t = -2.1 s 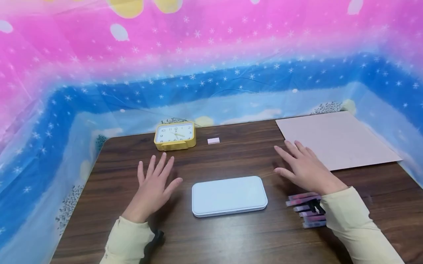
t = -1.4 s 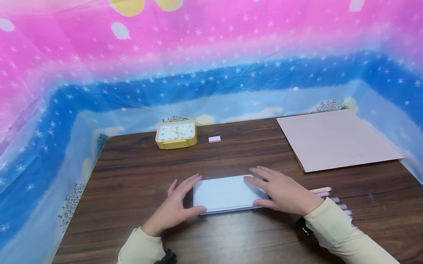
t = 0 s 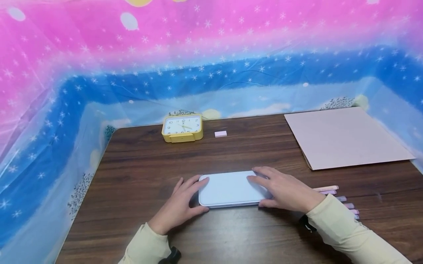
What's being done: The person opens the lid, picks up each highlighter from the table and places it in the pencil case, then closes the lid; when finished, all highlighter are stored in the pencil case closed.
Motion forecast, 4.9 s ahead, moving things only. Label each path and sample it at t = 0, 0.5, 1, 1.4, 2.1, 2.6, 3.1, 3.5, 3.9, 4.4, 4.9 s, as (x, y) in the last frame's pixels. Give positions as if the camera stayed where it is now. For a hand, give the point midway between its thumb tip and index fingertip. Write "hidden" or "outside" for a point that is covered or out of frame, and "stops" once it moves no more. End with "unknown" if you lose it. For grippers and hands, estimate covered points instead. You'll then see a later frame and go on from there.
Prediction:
right hand: (247, 187) (247, 187) (246, 185) (245, 177) (246, 155) (246, 149) (247, 149) (262, 149) (297, 162) (313, 180) (310, 182)

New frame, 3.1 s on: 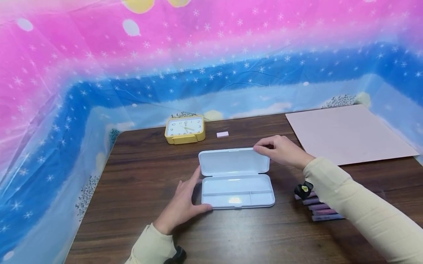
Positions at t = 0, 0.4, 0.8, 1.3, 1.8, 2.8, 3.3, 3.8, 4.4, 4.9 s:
peach highlighter: (319, 187) (319, 187) (319, 187) (319, 187) (319, 186) (312, 180) (263, 181) (244, 187) stops
right hand: (248, 149) (263, 148) (298, 161) (315, 179) (312, 181) (306, 178) (266, 179) (244, 185) (241, 187) (240, 186)

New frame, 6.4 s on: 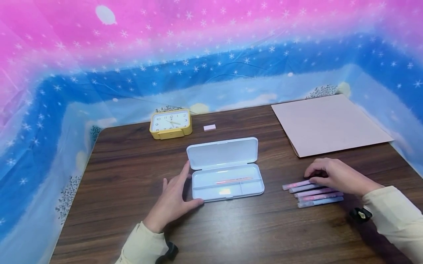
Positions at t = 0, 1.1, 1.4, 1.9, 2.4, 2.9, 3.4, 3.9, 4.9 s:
pink and purple highlighter: (303, 183) (287, 173) (265, 170) (235, 174) (228, 178) stops
right hand: (298, 176) (285, 170) (268, 168) (238, 172) (228, 175) (230, 173) (269, 164) (304, 169) (305, 179)

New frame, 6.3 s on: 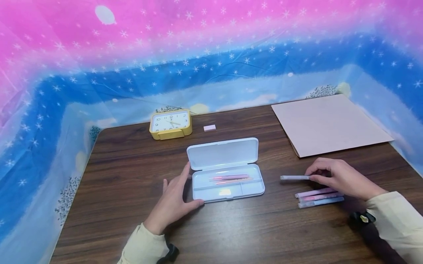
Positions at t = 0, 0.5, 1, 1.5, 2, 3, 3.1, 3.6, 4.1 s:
gray-purple highlighter: (302, 177) (278, 172) (243, 173) (233, 176) stops
right hand: (299, 175) (277, 170) (246, 169) (231, 173) (230, 173) (265, 170) (271, 170) (298, 177) (314, 185)

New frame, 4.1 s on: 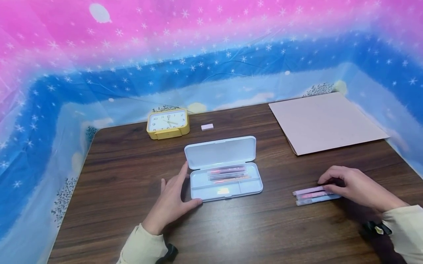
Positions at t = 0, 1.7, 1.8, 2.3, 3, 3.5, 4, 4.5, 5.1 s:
lilac highlighter: (315, 190) (301, 178) (298, 175) (276, 173) (241, 171) (230, 173) stops
right hand: (311, 183) (298, 175) (295, 174) (276, 170) (244, 167) (231, 170) (227, 173) (230, 170) (254, 167)

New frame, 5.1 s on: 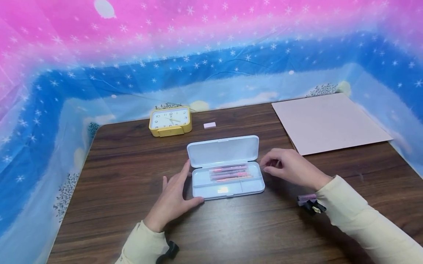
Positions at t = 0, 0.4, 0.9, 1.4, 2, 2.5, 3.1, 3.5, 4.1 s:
pink highlighter: (321, 195) (321, 195) (321, 195) (321, 195) (321, 195) (318, 188) (315, 184) (304, 177) (267, 174)
right hand: (257, 166) (284, 171) (311, 182) (314, 187) (312, 188) (309, 184) (307, 181) (298, 175) (267, 171)

